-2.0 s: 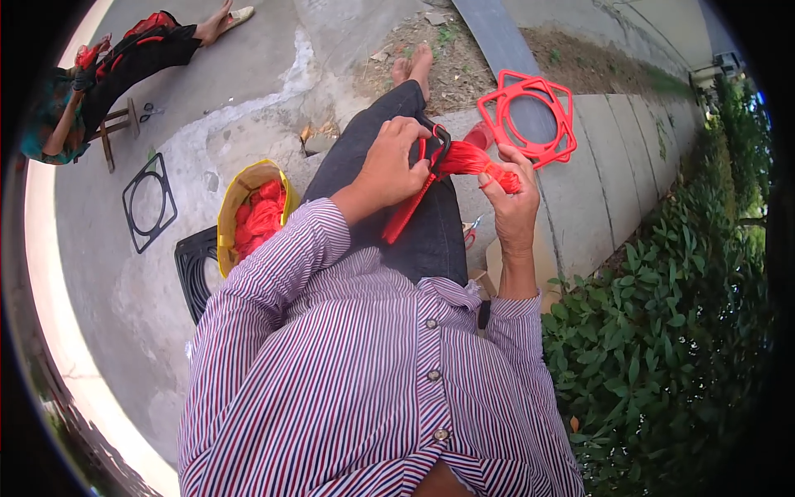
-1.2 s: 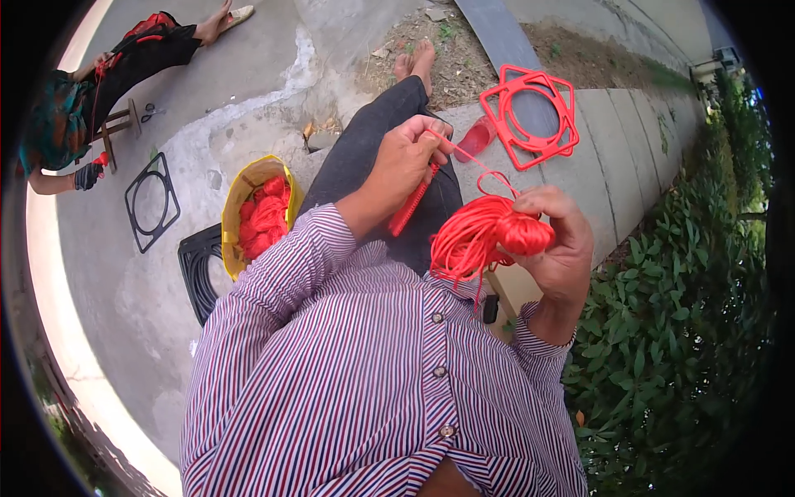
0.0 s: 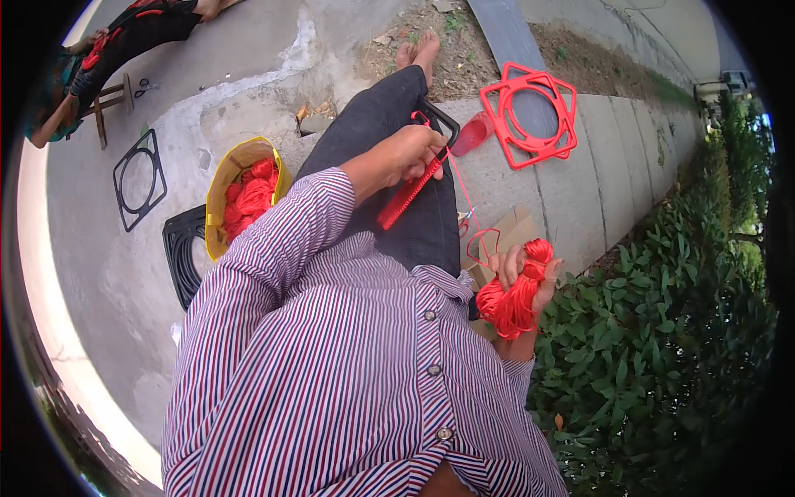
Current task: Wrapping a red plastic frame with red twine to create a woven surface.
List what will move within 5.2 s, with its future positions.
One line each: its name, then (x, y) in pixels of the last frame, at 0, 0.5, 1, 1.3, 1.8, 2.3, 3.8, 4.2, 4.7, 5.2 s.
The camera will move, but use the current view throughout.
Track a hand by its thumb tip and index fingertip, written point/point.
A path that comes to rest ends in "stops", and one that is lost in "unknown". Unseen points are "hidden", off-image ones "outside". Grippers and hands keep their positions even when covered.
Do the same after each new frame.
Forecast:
red twine bundle: (515, 292) (485, 223) (410, 114) (446, 142) (414, 296) (608, 402) (461, 164) (626, 320) (472, 184) (536, 304)
black plastic frame partly wrapped in red twine: (419, 171) (430, 162) (430, 162) (424, 174) (424, 174) (427, 176) (441, 179) (420, 178) (428, 179) (420, 174)
left hand: (440, 141)/(438, 149) (474, 244)/(478, 199) (419, 114)/(428, 103) (423, 143)/(429, 129) (436, 177)/(439, 155) (450, 170)/(444, 136) (463, 113)/(453, 128) (459, 138)/(441, 138) (459, 135)/(443, 138) (443, 141)/(448, 151)
right hand: (568, 266)/(526, 271) (538, 216)/(514, 185) (467, 155)/(467, 138) (442, 162)/(457, 135) (443, 296)/(446, 259) (652, 420)/(672, 396) (451, 175)/(472, 152) (641, 312)/(634, 309) (476, 172)/(472, 166) (535, 301)/(529, 289)

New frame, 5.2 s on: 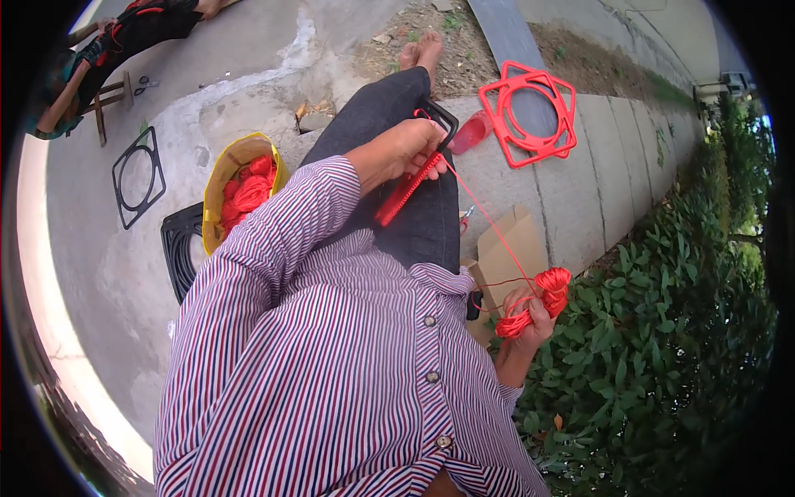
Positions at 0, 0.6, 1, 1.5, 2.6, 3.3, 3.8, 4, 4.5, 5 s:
red twine bundle: (535, 302) (455, 232) (409, 119) (582, 272) (472, 266) (451, 152) (526, 228) (613, 307) (463, 180) (491, 265)
black plastic frame partly wrapped in red twine: (417, 170) (430, 159) (430, 159) (422, 164) (419, 168) (420, 171) (428, 183) (418, 175) (419, 175) (414, 171)
left hand: (441, 138)/(445, 148) (475, 240)/(479, 221) (415, 122)/(431, 111) (438, 170)/(439, 159) (442, 172)/(449, 153) (447, 121)/(442, 129) (464, 122)/(467, 146) (444, 114)/(440, 132) (449, 137)/(442, 146) (442, 136)/(441, 143)
right hand: (534, 299)/(528, 287) (475, 224)/(436, 209) (449, 153)/(458, 129) (609, 292)/(611, 271) (435, 296)/(444, 280) (453, 163)/(460, 151) (529, 220)/(535, 192) (625, 308)/(621, 304) (478, 174)/(460, 169) (487, 261)/(486, 255)

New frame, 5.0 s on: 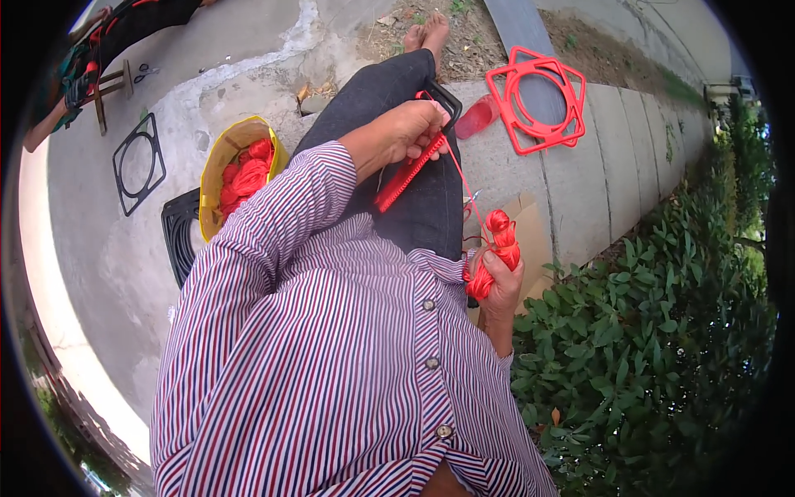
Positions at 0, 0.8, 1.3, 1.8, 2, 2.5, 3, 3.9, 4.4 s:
red twine bundle: (493, 255) (465, 136) (460, 132) (591, 305) (530, 218) (508, 229) (535, 287) (496, 164) (548, 240)
black plastic frame partly wrapped in red twine: (416, 155) (403, 176) (424, 159) (421, 157) (422, 159) (419, 157) (420, 153) (428, 166) (420, 160)
left hand: (447, 119)/(445, 126) (473, 120)/(484, 95) (438, 113)/(441, 102) (446, 148)/(448, 140) (446, 148)/(448, 141) (444, 159)/(446, 136) (453, 139)/(449, 113) (463, 93)/(470, 116) (458, 118)/(452, 128)
right hand: (490, 251)/(489, 244) (498, 184)/(462, 171) (466, 145)/(477, 134) (615, 293)/(606, 281) (544, 202)/(534, 183) (500, 222)/(496, 222) (550, 305)/(535, 268) (501, 188)/(530, 146) (566, 235)/(559, 222)

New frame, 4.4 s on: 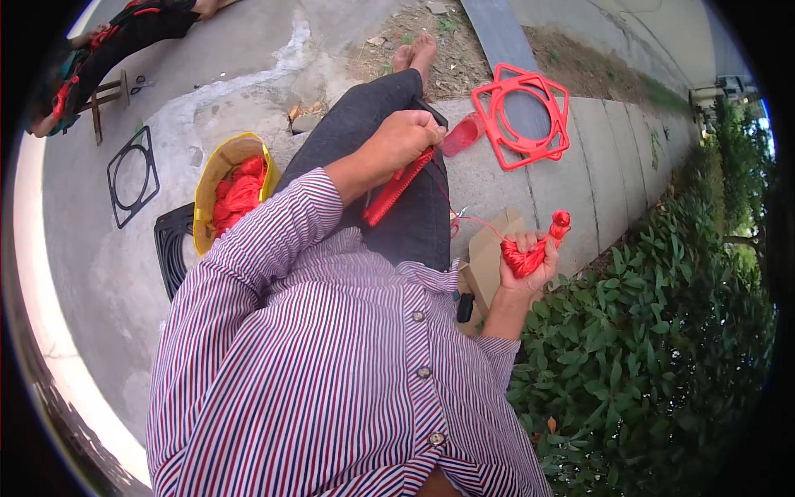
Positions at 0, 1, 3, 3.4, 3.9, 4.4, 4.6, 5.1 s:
red twine bundle: (534, 248) (503, 250) (447, 244) (508, 253) (425, 127) (567, 294) (513, 295) (462, 215)
black plastic frame partly wrapped in red twine: (406, 174) (403, 170) (409, 168) (400, 172) (406, 170) (404, 174) (407, 172) (414, 154)
left hand: (443, 134)/(437, 144) (424, 142)/(417, 142) (434, 168)/(439, 152) (457, 133)/(452, 124) (418, 87)/(414, 95) (437, 125)/(433, 134) (433, 144)/(434, 139) (465, 229)/(476, 208)
right hand: (552, 243)/(544, 231) (520, 239)/(509, 234) (429, 238)/(433, 237) (523, 267)/(504, 228) (439, 149)/(456, 127) (583, 287)/(573, 271) (523, 289)/(514, 276) (472, 221)/(436, 207)

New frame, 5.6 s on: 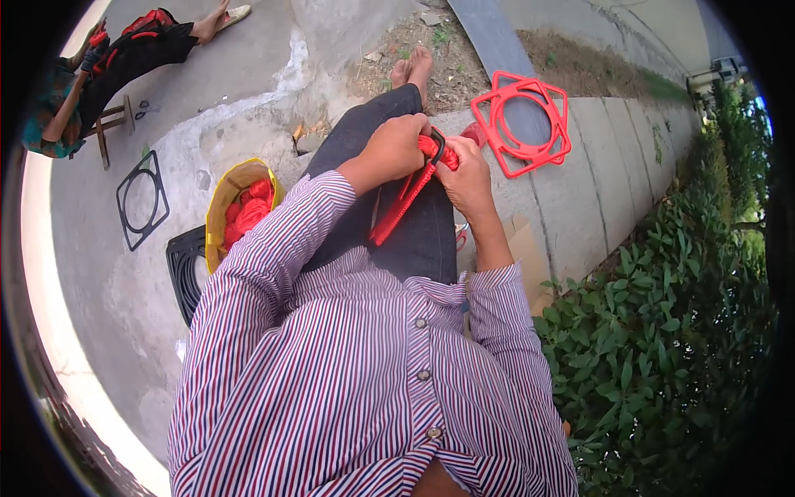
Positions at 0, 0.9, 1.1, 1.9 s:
red twine bundle: (439, 152) (378, 428) (376, 493) (429, 175)
left hand: (421, 154)/(425, 139) (431, 182)/(434, 156) (437, 185)/(441, 168) (416, 125)/(406, 136)
right hand: (435, 165)/(445, 144) (408, 467)/(331, 405) outside/(368, 487) (428, 162)/(434, 145)

